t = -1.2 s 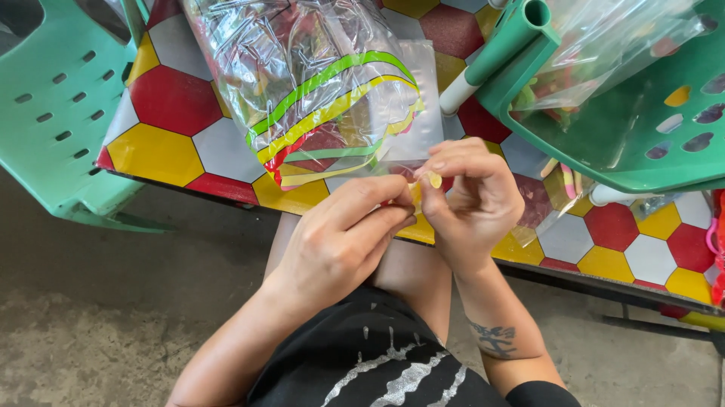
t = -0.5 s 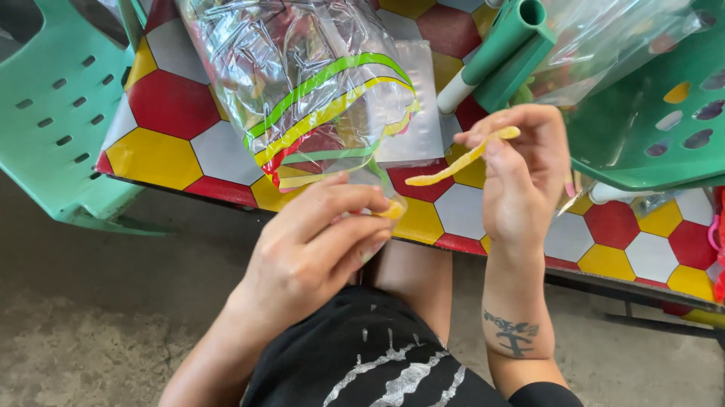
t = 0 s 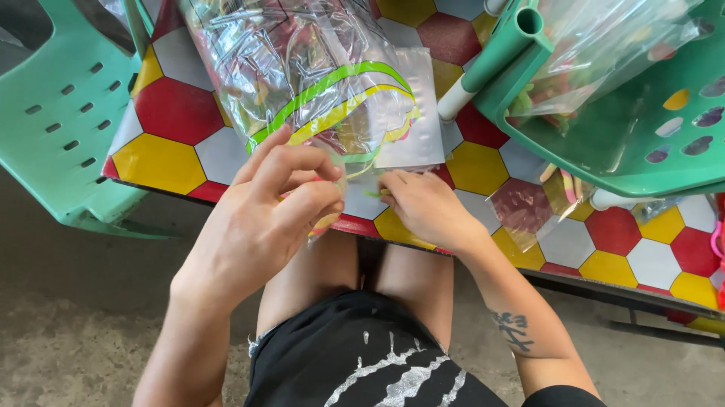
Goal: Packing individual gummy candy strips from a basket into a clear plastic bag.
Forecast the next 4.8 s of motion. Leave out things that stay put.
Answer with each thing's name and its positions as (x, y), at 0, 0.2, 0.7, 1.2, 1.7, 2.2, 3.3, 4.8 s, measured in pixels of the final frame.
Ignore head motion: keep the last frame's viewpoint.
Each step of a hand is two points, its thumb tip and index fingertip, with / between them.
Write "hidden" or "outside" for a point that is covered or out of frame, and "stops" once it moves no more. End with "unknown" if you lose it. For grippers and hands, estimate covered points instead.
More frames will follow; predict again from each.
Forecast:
small clear bag of mixed gummies: (326, 206) (321, 221) (484, 188) (651, 154) (585, 107) (570, 80) stops
yellow gummy strip: (382, 194) (368, 135) (354, 137) (339, 139) stops
small clear plastic bag: hidden hidden hidden hidden hidden (408, 153) (449, 176) (303, 160)
left hand: (326, 192)/(330, 201) (309, 177)/(331, 200) (422, 171)/(423, 212) (683, 182)/(683, 105) (391, 180)/(406, 155) (406, 167)/(399, 163) (429, 219)/(413, 207) (260, 177)/(261, 167)
right hand: (386, 192)/(389, 192) (359, 144)/(372, 149) (382, 249)/(375, 182) (565, 174)/(594, 143) (549, 144)/(587, 114) (568, 139)/(601, 121) (465, 184)/(468, 191) (373, 134)/(371, 125)

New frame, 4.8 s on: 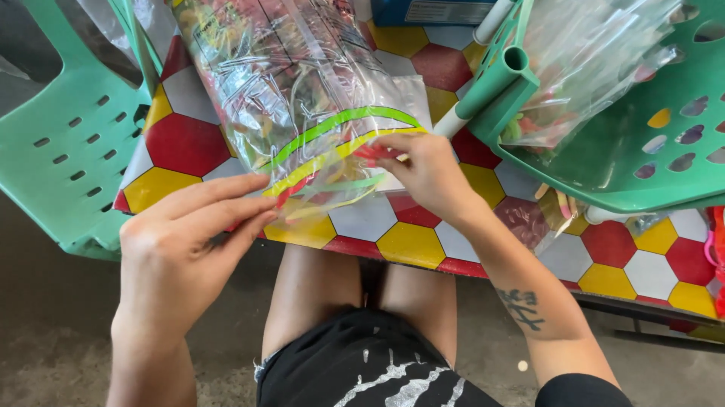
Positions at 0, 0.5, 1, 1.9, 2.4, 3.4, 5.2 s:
small clear plastic bag: (315, 192) (446, 187) (458, 186) (435, 167) (352, 175) (292, 193) (389, 154)
bunch of red gummy strips: (372, 153) (513, 148) (514, 153) (473, 145) (352, 194) (287, 209) hidden
left hand: (275, 209)/(277, 201) (442, 219)/(434, 219) (459, 212)/(456, 211) (440, 188)/(437, 184) (325, 186)/(325, 181) (272, 203)/(269, 199) (417, 166)/(416, 161)
right hand: (376, 159)/(373, 150) (523, 154)/(497, 136) (509, 153)/(517, 137) (477, 141)/(459, 136) (440, 134)/(428, 131) (370, 153)/(366, 147) unknown

